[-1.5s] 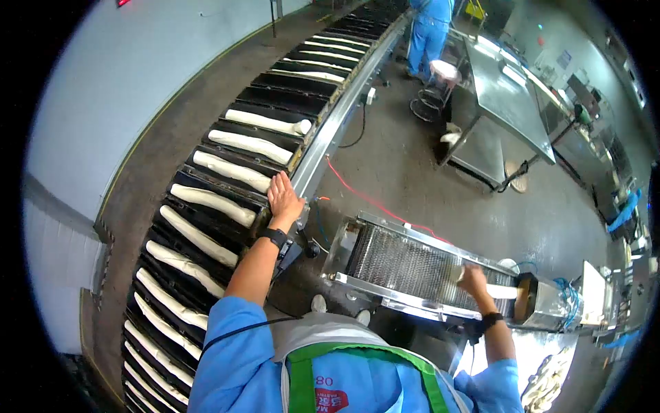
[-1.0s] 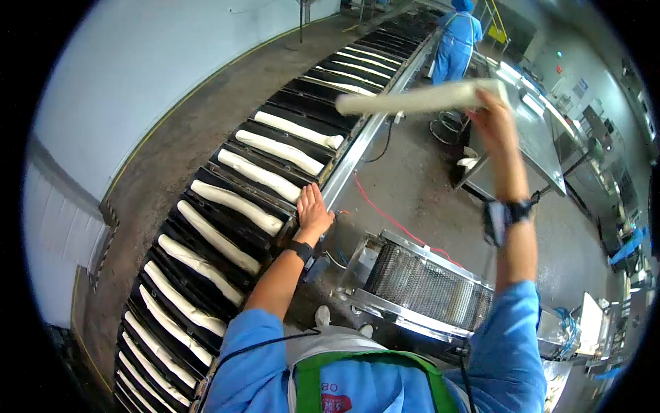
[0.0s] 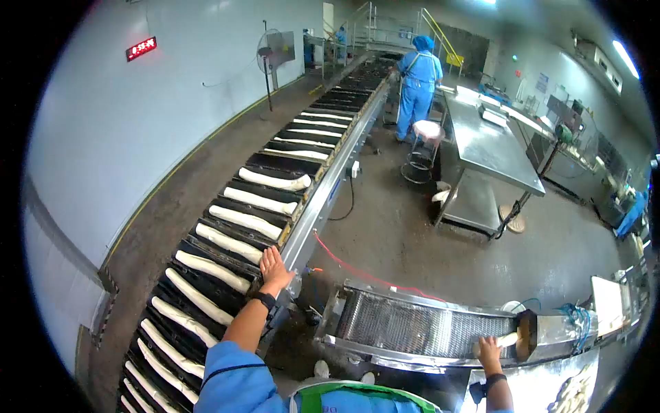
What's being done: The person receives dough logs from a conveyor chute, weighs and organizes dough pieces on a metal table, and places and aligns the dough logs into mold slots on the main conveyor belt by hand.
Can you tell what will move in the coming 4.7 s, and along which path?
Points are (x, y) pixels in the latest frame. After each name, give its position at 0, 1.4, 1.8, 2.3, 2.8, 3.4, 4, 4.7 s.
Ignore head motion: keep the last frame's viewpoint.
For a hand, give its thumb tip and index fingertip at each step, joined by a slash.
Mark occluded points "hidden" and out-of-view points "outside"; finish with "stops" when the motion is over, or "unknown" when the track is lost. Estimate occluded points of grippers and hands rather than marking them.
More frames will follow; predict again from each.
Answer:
pale dough log: (502, 341) (277, 167) stops
pale dough log: hidden hidden hidden (497, 342) (497, 342) (529, 353) outside (513, 394)
right hand: (478, 354)/(480, 340) (348, 218)/(345, 213) (394, 279)/(391, 275) (436, 356)/(438, 348) (472, 374)/(478, 361) (532, 368)/(542, 356) outside (506, 392)/(522, 385)

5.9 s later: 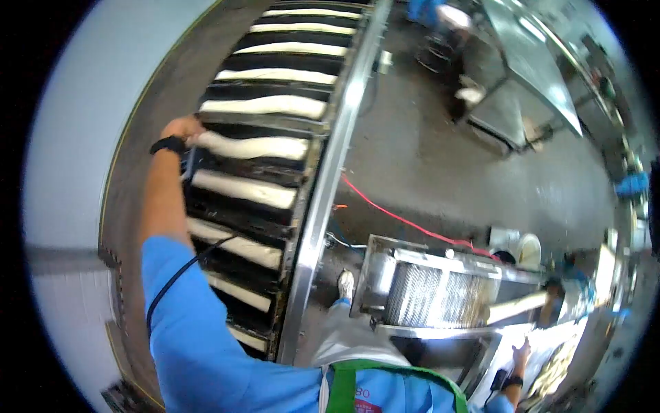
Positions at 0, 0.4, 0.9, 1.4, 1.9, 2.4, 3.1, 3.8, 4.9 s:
pale dough log: (251, 147) (194, 317) stops
pale dough log: hidden (522, 379) (518, 372) (524, 370) (530, 372) (523, 380) (531, 371) (529, 354) (352, 28)
pale dough log: (516, 307) (516, 307) (474, 258) (474, 248) (511, 305) (490, 359) (505, 353) (513, 347) (354, 66)
pale dough log: hidden hidden (559, 328) (559, 328) (559, 328) (559, 328) (544, 311) (525, 300) (288, 127)
left hand: (200, 131)/(194, 132) (366, 122)/(361, 109) (490, 305)/(503, 287) (481, 292)/(486, 277) (540, 358)/(537, 354) (517, 323)/(530, 314) (512, 287)/(525, 279) (500, 281)/(492, 268) (323, 120)/(314, 118)
right hand: (509, 349)/(526, 338) (506, 358)/(518, 352) (496, 395)/(506, 391) (511, 379)/(516, 378) (517, 378)/(521, 376) (503, 384)/(510, 383) (501, 387)/(514, 381) (494, 382)/(499, 381) (395, 60)/(395, 49)

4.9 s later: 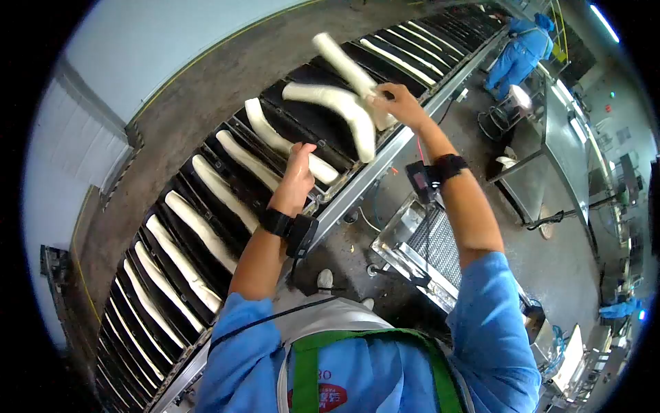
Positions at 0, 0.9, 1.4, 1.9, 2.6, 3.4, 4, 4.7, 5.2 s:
pale dough log: (353, 74) (331, 99) (331, 94) (347, 101) (377, 96) stops
pale dough log: (342, 105) (319, 122) (321, 111) stops
pale dough log: hidden (488, 234) (478, 80) (369, 86) (368, 83) (361, 77) (398, 73) (354, 88) (349, 84)
pale dough log: hidden hidden hidden hidden (537, 223) (392, 65) (397, 67) stops
left hand: (313, 147)/(307, 144) (325, 129)/(317, 123) (365, 119)/(359, 123) (384, 138)/(377, 137) (385, 105)/(373, 105) (391, 121)/(387, 122) (395, 87)/(383, 90) (332, 61)/(331, 57) (331, 57)/(326, 58)
right hand: (375, 105)/(380, 97) (516, 250)/(519, 241) (492, 82)/(484, 76) (474, 136)/(471, 126) (517, 219)/(518, 202) (444, 71)/(448, 67) (492, 184)/(492, 181) (516, 226)/(517, 227) (539, 230)/(543, 223)

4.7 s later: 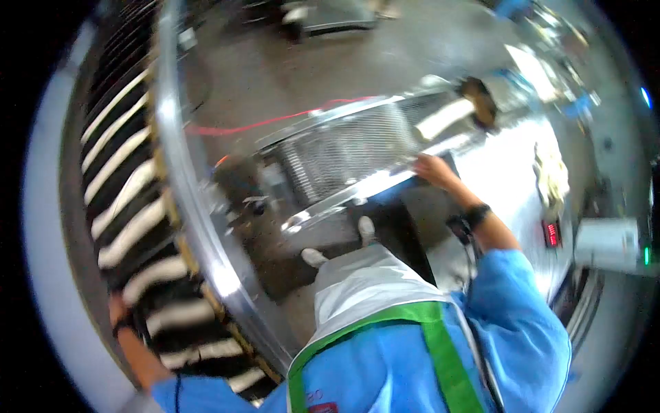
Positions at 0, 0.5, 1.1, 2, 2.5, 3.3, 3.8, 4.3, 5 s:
pale dough log: (155, 276) (149, 278) hidden hidden hidden hidden (165, 292) stops
pale dough log: (445, 118) (434, 116) (555, 164) (570, 213) (568, 213) (556, 218) (519, 215) (515, 187) (554, 193)
pale dough log: hidden hidden (537, 129) (520, 134) (511, 133) (466, 123) (417, 131) (450, 148) (527, 197)
left hand: (124, 297)/(118, 290) (119, 292)/(119, 294) (359, 95)/(346, 92) (507, 140)/(497, 135) (500, 141)/(489, 136) (441, 132)/(440, 114) (404, 137)/(402, 121) (439, 147)/(428, 142) (497, 180)/(492, 167)
right hand: (415, 169)/(416, 163) (438, 121)/(434, 107) (542, 173)/(539, 155) (568, 196)/(572, 201) (589, 219)/(589, 219) (545, 224)/(550, 221) (505, 225)/(514, 214) (496, 201)/(503, 183) (514, 206)/(526, 190)

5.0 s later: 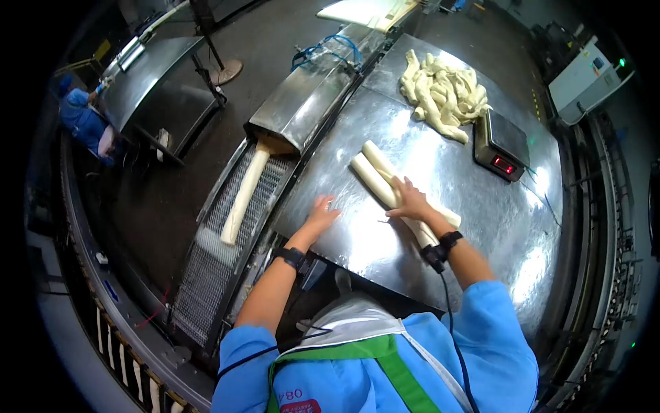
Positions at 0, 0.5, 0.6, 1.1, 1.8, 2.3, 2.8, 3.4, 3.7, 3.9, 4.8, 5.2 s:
pale dough log: (397, 182) (372, 149) (368, 147) (374, 153) (390, 150) stops
pale dough log: (389, 197) (355, 156) (349, 156) (363, 169) (371, 164) stops
pale dough log: (245, 193) (238, 198) (236, 198) (324, 199) (381, 185) (388, 186) (384, 185) (380, 184) stops
pale dough log: hidden hidden hidden (268, 164) (268, 164) (255, 185) (248, 190) (366, 192) (359, 187) (360, 186) (352, 188) (352, 188)
pale dough log: hidden hidden hidden hidden hidden hidden hidden (246, 179) (246, 179) (246, 179) (184, 233) (171, 213)
left hand: (337, 213)/(328, 197) (231, 235)/(219, 211) (231, 240)/(217, 217) (350, 214)/(341, 205) (250, 223)/(235, 209) (242, 234)/(226, 219) (256, 234)/(247, 228) (358, 217)/(347, 198) (339, 208)/(334, 189) (283, 209)/(277, 191) (230, 217)/(221, 204) (215, 224)/(214, 217)
right hand: (390, 212)/(398, 176) (361, 171)/(355, 143) (357, 173)/(352, 144) (382, 187)/(380, 166) (393, 193)/(397, 164) (413, 202)/(413, 167) unknown

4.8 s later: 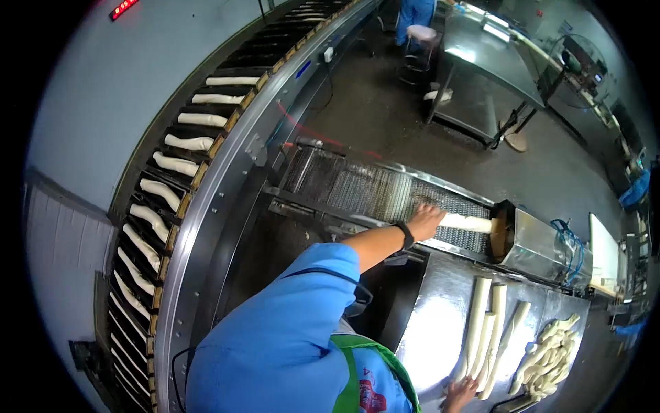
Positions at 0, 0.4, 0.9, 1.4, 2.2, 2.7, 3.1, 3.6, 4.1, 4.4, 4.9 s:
pale dough log: (483, 346) (483, 346) (485, 353) (482, 354) (475, 303) (261, 58) (239, 95) stops
pale dough log: (475, 328) (475, 328) (473, 336) (467, 348) (460, 304) (272, 62) (219, 114) (219, 114) (219, 114) (219, 119) (215, 127)
pale dough log: (457, 221) (467, 206) (451, 220) (419, 199) (223, 73) (188, 115) (194, 122) (207, 131) (198, 142) (197, 132) (197, 132)
pale dough log: hidden hidden hidden (476, 230) (476, 230) (462, 205) (451, 186) (437, 166) (387, 97) (286, 59) (248, 102)
left hand: (433, 224)/(443, 211) (422, 209)/(428, 205) (394, 208)/(402, 191) (368, 197)/(372, 180) (257, 83)/(272, 84) (211, 115)/(211, 119) (214, 124)/(208, 129) (219, 139)/(219, 137) (216, 153)/(213, 151) (221, 119)/(213, 115) (220, 131)/(213, 127)
right hand: (454, 383)/(471, 377) (457, 381)/(473, 374) (447, 388)/(462, 383) (446, 394)/(467, 388) (459, 316)/(469, 311) (268, 59)/(283, 52) (263, 88)/(266, 82) (447, 166)/(447, 155) (372, 76)/(374, 77) (279, 37)/(276, 41) (406, 117)/(404, 108)

